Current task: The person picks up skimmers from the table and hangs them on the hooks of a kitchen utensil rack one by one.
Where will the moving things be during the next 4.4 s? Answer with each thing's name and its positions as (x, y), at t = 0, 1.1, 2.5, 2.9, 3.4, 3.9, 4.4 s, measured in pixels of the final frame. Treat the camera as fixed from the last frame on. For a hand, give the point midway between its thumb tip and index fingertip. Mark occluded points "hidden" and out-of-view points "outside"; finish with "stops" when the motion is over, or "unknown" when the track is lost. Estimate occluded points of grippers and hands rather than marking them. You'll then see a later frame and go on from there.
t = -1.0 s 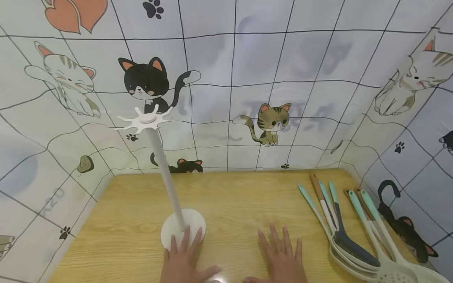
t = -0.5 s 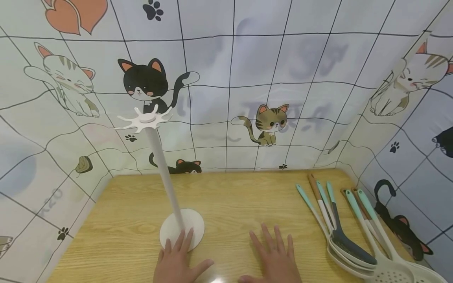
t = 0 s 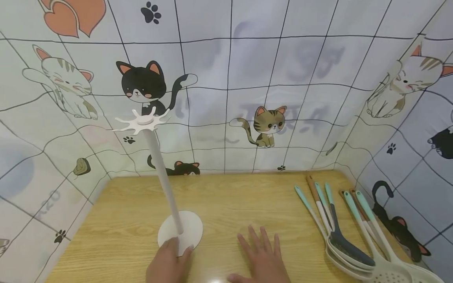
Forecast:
left hand: (188, 246) (188, 218) stops
right hand: (236, 255) (225, 257) (294, 230) (318, 216) (338, 208) (344, 208) (342, 221)

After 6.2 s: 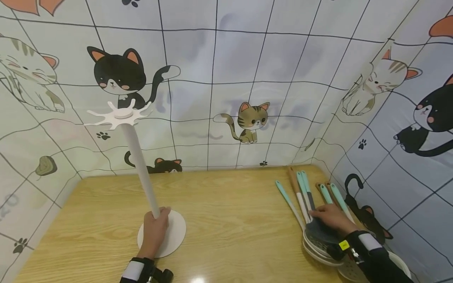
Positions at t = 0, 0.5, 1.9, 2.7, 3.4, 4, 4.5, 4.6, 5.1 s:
white utensil rack with hooks: (145, 178) (145, 179) (146, 180) (148, 182) (155, 186) (160, 188) (166, 190) (167, 190) (173, 193)
dark gray skimmer with mint handle: (314, 212) (315, 208) (288, 211) (261, 207) (252, 206) (250, 204) (253, 200) stops
left hand: (169, 216) (169, 215) (158, 217) (159, 220) (164, 223) (168, 226) (173, 227) (174, 228) (179, 230)
right hand: (316, 216) (315, 209) (285, 211) (260, 205) (251, 205) (251, 208) (253, 201) stops

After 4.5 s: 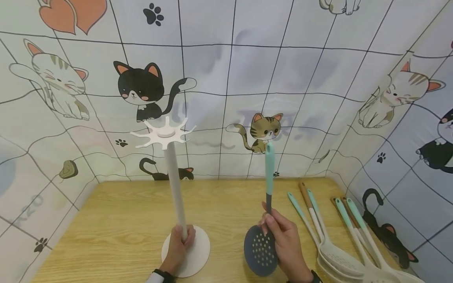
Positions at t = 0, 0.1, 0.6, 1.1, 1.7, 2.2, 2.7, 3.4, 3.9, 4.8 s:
white utensil rack with hooks: (178, 197) (180, 197) (186, 200) (194, 203) (205, 207) (212, 213) (217, 216) stops
dark gray skimmer with mint handle: (268, 210) (267, 210) (271, 210) (275, 209) (276, 212) (278, 214) (279, 215) (276, 217) (273, 219) (267, 218)
left hand: (185, 235) (185, 235) (190, 237) (196, 240) (204, 248) (210, 254) (214, 256) stops
right hand: (265, 211) (265, 211) (268, 211) (274, 213) (275, 217) (279, 219) (282, 219) (279, 220) (276, 222) (269, 225)

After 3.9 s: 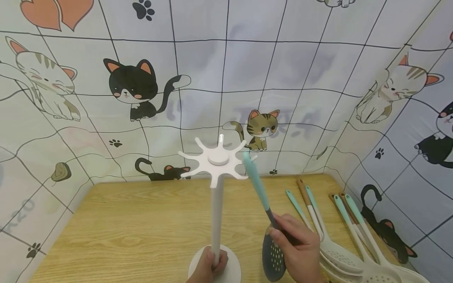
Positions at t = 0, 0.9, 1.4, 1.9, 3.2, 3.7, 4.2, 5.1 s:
dark gray skimmer with mint handle: (272, 219) (265, 218) (253, 219) (244, 222) (247, 222) stops
left hand: (214, 260) (215, 259) (215, 257) (220, 249) (224, 255) unknown
right hand: (274, 222) (267, 226) (253, 231) (241, 239) (248, 240) (256, 247) (281, 250) (321, 216)

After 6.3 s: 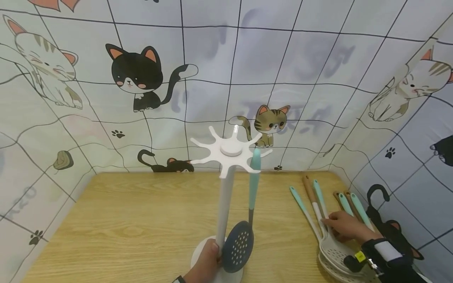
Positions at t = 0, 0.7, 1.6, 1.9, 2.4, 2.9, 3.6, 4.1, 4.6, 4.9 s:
white skimmer with mint handle: (328, 220) (330, 215) (332, 210) (328, 206) (315, 202) (300, 201) (294, 197) (292, 197) (288, 199) (287, 198)
right hand: (328, 224) (333, 221) (329, 204) (324, 202) (311, 199) (297, 202) (289, 199) (287, 200) (283, 201) (282, 200)

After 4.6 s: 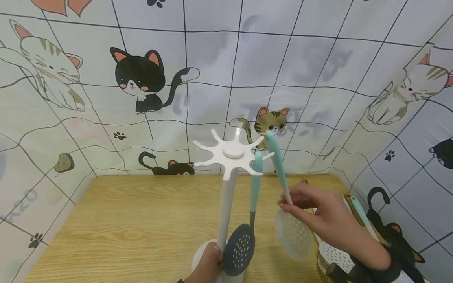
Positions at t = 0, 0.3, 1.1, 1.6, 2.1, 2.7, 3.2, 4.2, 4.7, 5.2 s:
white skimmer with mint handle: (290, 200) (288, 200) (283, 201) (277, 203) (269, 207) (261, 212) (259, 213) (248, 214) stops
right hand: (285, 203) (283, 202) (278, 203) (273, 206) (264, 212) (255, 218) (258, 222) (272, 242) (298, 231) (311, 215)

